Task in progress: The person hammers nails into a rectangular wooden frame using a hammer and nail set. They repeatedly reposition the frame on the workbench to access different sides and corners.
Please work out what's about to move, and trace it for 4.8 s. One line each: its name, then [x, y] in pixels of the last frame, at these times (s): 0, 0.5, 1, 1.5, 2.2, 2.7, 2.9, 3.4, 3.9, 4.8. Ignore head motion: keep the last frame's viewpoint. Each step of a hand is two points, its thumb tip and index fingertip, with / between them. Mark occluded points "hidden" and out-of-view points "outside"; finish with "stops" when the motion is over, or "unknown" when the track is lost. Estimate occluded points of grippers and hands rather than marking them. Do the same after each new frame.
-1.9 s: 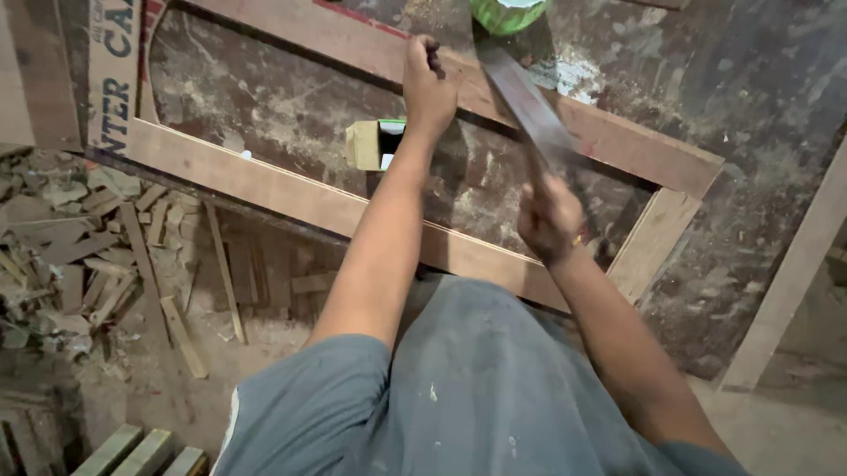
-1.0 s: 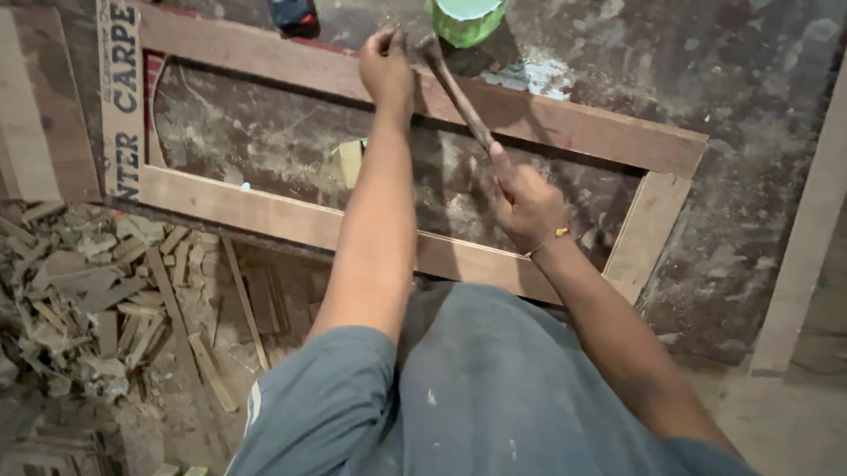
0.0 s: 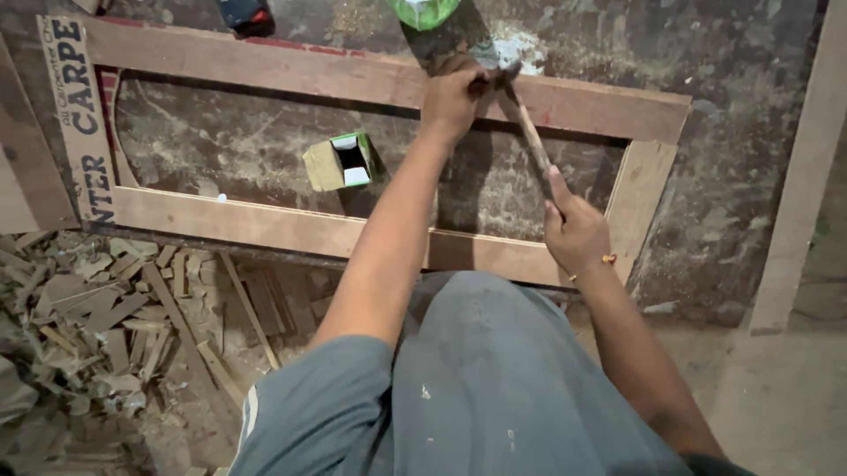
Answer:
wooden-handled hammer: [532, 136] [535, 125] [526, 127] [581, 153] [523, 146] [558, 168] [563, 180] [525, 164] [554, 158] [534, 202]
left hand: [481, 83]/[484, 72] [474, 87]/[477, 57] [456, 95]/[463, 36] [346, 180]/[342, 170] [348, 175]/[342, 167] [452, 132]/[447, 122] [467, 123]/[466, 106] [466, 111]/[477, 106] [461, 112]/[472, 93] [457, 90]/[459, 73]
right hand: [548, 206]/[554, 168] [551, 199]/[555, 161] [540, 202]/[548, 168] [541, 209]/[551, 191] [533, 214]/[538, 180] [552, 239]/[574, 207] [551, 244]/[576, 214] [540, 232]/[547, 194] [551, 225]/[566, 201] [551, 236]/[544, 232]

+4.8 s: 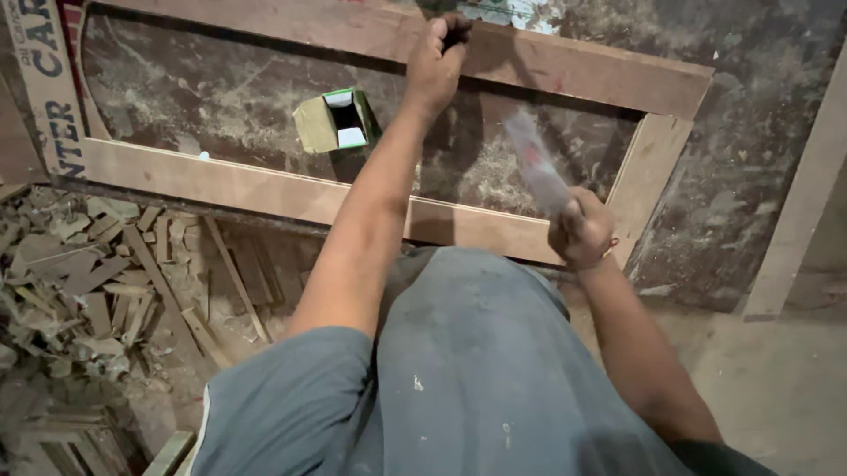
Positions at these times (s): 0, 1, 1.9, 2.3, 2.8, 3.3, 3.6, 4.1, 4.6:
wooden-handled hammer: [543, 169] [502, 133] [557, 153] [555, 131] [478, 112] [441, 82] [444, 75] stops
left hand: [463, 45]/[466, 24] [460, 42]/[461, 23] [456, 25]/[459, 19] [440, 76]/[442, 60] [392, 52]/[387, 46] [394, 45]/[388, 44] [393, 41]/[378, 29] [385, 79]/[354, 32] [387, 81]/[356, 30]
right hand: [557, 207]/[552, 201] [551, 182]/[551, 154] [546, 173]/[560, 169] [558, 190]/[566, 185] [513, 181]/[513, 137] [494, 154]/[470, 109] [496, 155]/[479, 108] [495, 146]/[478, 119] [501, 148]/[481, 111]

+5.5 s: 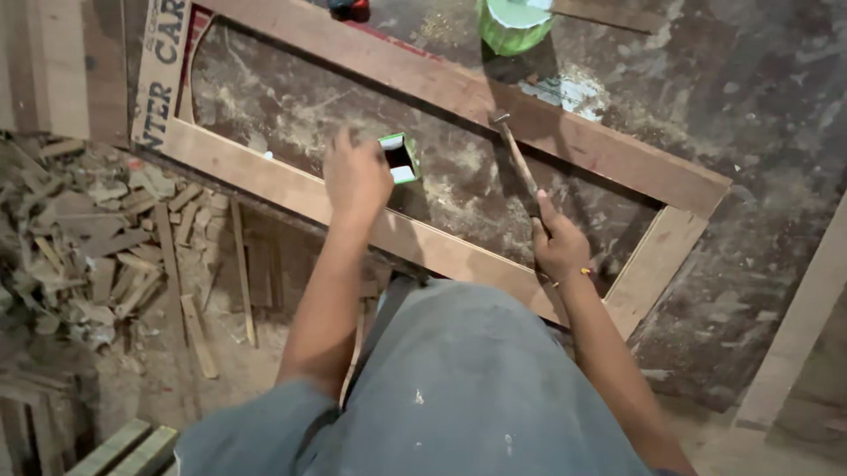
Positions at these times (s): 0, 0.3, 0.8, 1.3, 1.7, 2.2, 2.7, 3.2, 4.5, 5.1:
wooden-handled hammer: [521, 167] [517, 167] [519, 168] [531, 152] [513, 128] [508, 112] [511, 128] [496, 144] [524, 151] [539, 188]
left hand: [385, 155]/[385, 144] [393, 157]/[390, 155] [395, 146]/[389, 143] [469, 86]/[469, 78] [471, 92]/[471, 82] [470, 91]/[469, 80] [463, 83]/[450, 45] [402, 145]/[397, 130] [403, 120]/[400, 120] [471, 91]/[470, 86]
right hand: [535, 224]/[540, 191] [531, 225]/[539, 193] [533, 223]/[540, 191] [538, 220]/[551, 182] [535, 202]/[532, 157] [537, 196]/[532, 151] [529, 201]/[530, 158] [522, 211]/[516, 176] [538, 228]/[537, 187] [543, 249]/[554, 216]

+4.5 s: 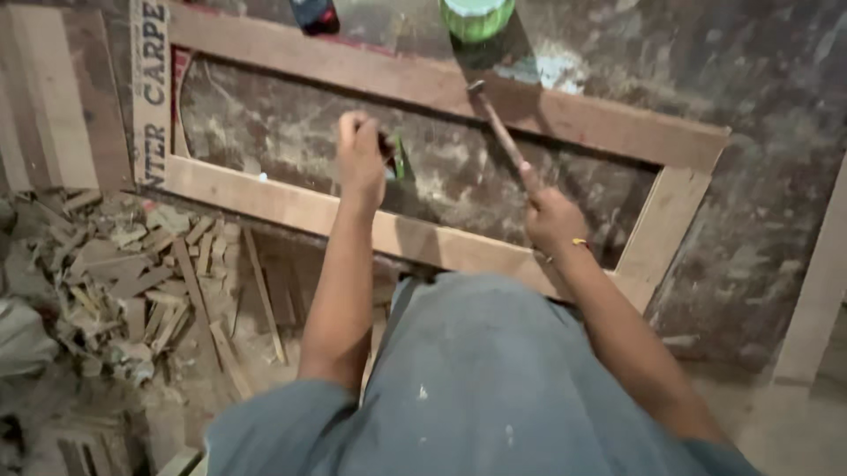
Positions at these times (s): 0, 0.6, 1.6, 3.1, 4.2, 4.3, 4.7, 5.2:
wooden-handled hammer: [504, 136] [524, 170] [475, 118] [485, 117] [582, 215] [598, 218] [596, 196] [604, 162]
small green cardboard nail box: [389, 157] [364, 167] stops
left hand: [376, 127]/[374, 127] [442, 85]/[440, 81] [442, 88]/[437, 82] [420, 91]/[414, 67] [479, 175]/[476, 165] [497, 164]/[496, 156] [568, 118]/[569, 116] [566, 120]/[566, 117]
right hand: [531, 210]/[522, 170] [538, 231]/[543, 197] [515, 187]/[500, 142] [510, 188]/[502, 164] [568, 273]/[592, 245] [579, 277]/[606, 252] [583, 256]/[609, 225] [598, 236]/[613, 196]

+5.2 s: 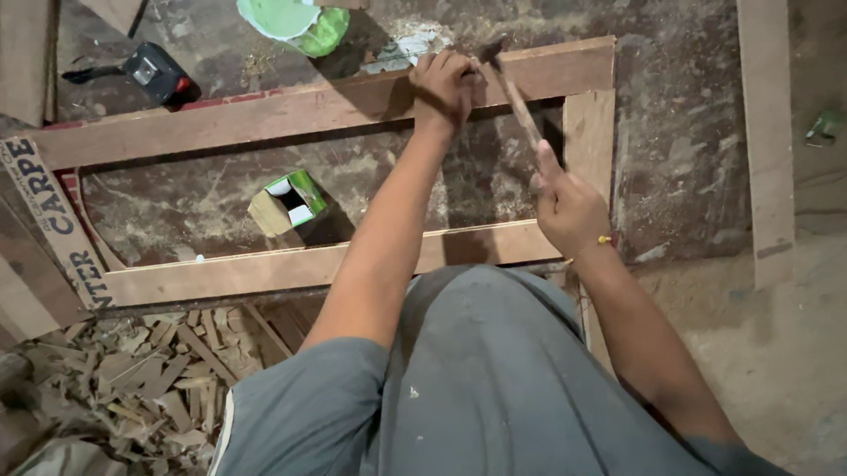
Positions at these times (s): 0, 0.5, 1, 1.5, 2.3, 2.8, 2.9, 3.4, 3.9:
wooden-handled hammer: [520, 108] [523, 126] [542, 121] [540, 145] [628, 196] [618, 204] [621, 203] [621, 202] [641, 216]
small green cardboard nail box: [291, 202] [291, 202] [291, 202] [291, 202] [294, 230] [395, 238] [402, 248] [408, 249] [408, 249]
left hand: [472, 74]/[469, 71] [458, 86]/[459, 49] [457, 88]/[461, 45] [454, 88]/[458, 40] [288, 241]/[288, 228] [388, 250]/[384, 243] [391, 238]/[381, 234] [479, 136]/[477, 122] [457, 111]/[455, 95]
right hand: [545, 187]/[542, 143] [550, 191]/[548, 147] [541, 196]/[555, 171] [545, 205]/[552, 182] [589, 258]/[612, 233] [585, 262]/[608, 238] [587, 260]/[609, 236] [588, 270]/[618, 245] [594, 287]/[638, 263]

